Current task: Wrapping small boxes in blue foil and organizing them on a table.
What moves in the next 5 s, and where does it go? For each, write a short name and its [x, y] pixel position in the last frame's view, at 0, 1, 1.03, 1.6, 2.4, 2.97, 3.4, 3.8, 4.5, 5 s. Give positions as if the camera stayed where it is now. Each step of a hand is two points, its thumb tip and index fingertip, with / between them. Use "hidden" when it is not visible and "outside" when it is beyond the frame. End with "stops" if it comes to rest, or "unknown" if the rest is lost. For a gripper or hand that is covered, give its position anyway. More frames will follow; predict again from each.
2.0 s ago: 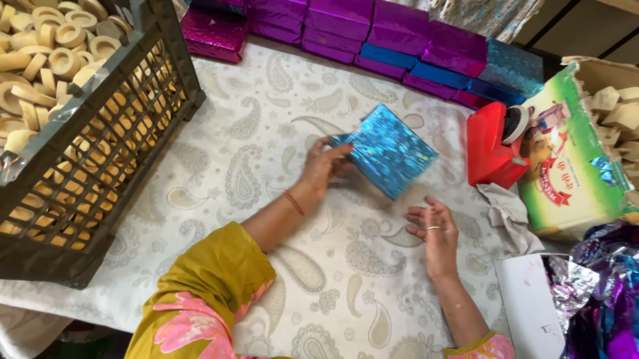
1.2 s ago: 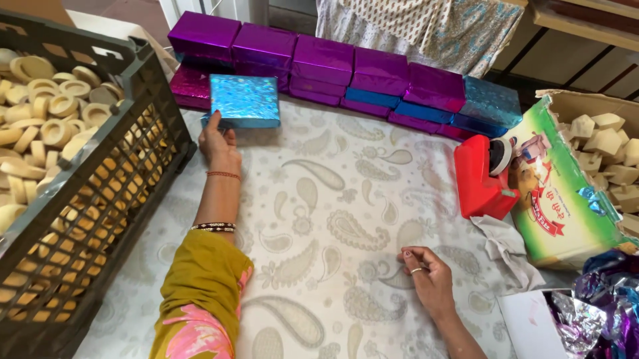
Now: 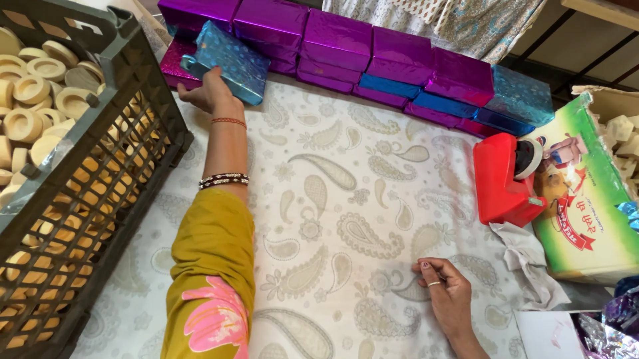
blue foil-wrapped box: [230, 63] [283, 50] [297, 51] [447, 213] [441, 254] [451, 280] [444, 298] [438, 315] [437, 321] [439, 320]
left hand: [216, 72]/[182, 86] [292, 84]/[259, 74] [303, 86]/[268, 75] [424, 232]/[417, 206] [417, 246]/[402, 199] [445, 322]/[449, 275] [445, 308]/[451, 273] [450, 299]/[464, 251] [450, 304]/[467, 287] [451, 301]/[461, 292]
right hand: [427, 265]/[419, 262] [426, 264]/[419, 261] [426, 264]/[419, 261] [440, 262]/[453, 240] [452, 276]/[472, 246] [474, 274]/[478, 249] [479, 294]/[473, 267] [485, 312]/[470, 281] [481, 318]/[478, 297] [475, 317]/[469, 297]

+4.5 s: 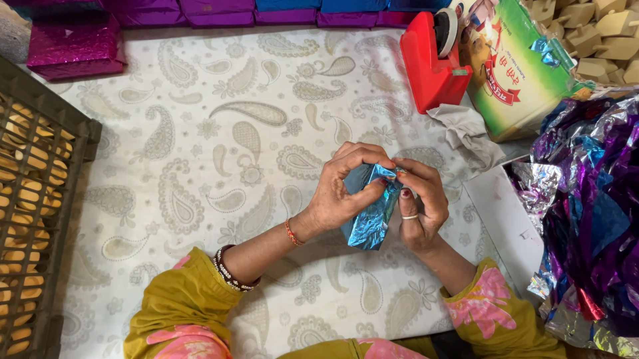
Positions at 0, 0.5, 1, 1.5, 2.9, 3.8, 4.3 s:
blue foil-wrapped box: [370, 205] [371, 204] [374, 204] [369, 181] [363, 185] stops
left hand: [378, 187]/[388, 167] [377, 184]/[382, 172] [371, 252]/[385, 172] [378, 225]/[371, 155] [372, 215]/[363, 149] stops
right hand: [406, 189]/[400, 173] [400, 190]/[394, 176] [404, 186]/[398, 173] [436, 147]/[434, 136] [463, 73]/[465, 76] [470, 72]/[472, 67] [468, 84]/[476, 76]

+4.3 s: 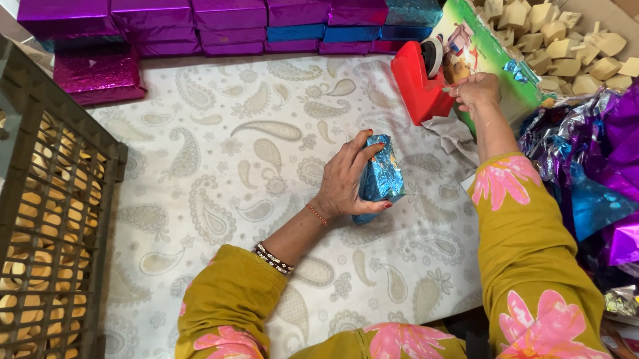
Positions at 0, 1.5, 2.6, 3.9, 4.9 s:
blue foil-wrapped box: [380, 176] [383, 176] [382, 176] [383, 175] [403, 194]
piece of clear tape: hidden hidden hidden [446, 103] [421, 170]
left hand: [392, 203]/[379, 146] [394, 203]/[380, 146] [394, 202]/[380, 147] [396, 204]/[382, 146] [415, 227]/[411, 174]
right hand: [453, 92]/[459, 84] [452, 89]/[449, 97] [453, 88]/[450, 95] [449, 98]/[448, 102] [431, 169]/[426, 174]

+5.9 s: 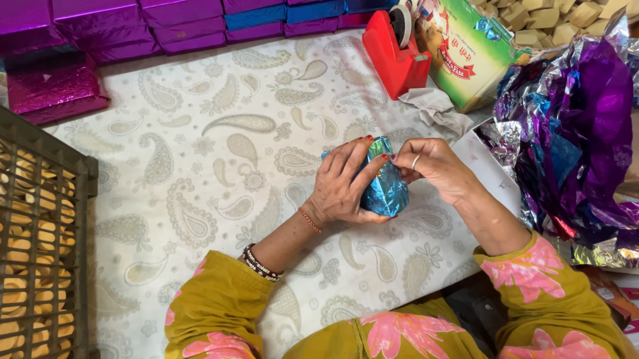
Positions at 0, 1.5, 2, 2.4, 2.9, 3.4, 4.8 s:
blue foil-wrapped box: [379, 179] [344, 149] [328, 146] [331, 141] [342, 126] [350, 132] [357, 99]
left hand: [395, 210]/[383, 156] [357, 162]/[316, 107] [287, 125]/[298, 104] [288, 120]/[311, 106] [297, 116]/[303, 120] [287, 120]/[312, 123] [336, 127]/[318, 118]
right hand: [398, 158]/[401, 167] [370, 142]/[366, 139] [368, 142]/[350, 142] [364, 149]/[351, 142] [370, 143]/[372, 119] [379, 150]/[386, 133] [386, 124]/[383, 112]

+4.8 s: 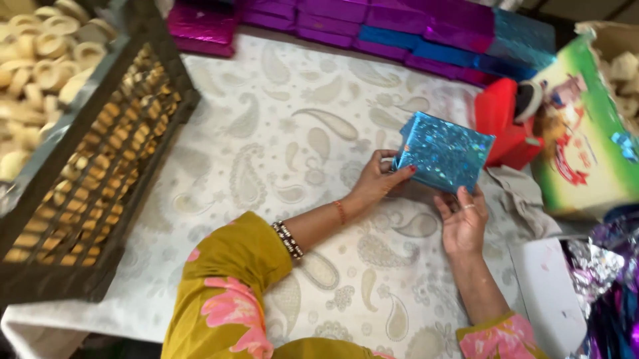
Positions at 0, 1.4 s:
blue foil-wrapped box: [444, 153] [230, 26]
left hand: [412, 169]/[397, 153] [205, 39]/[213, 44]
right hand: [462, 189]/[463, 176] [444, 194]/[446, 181]

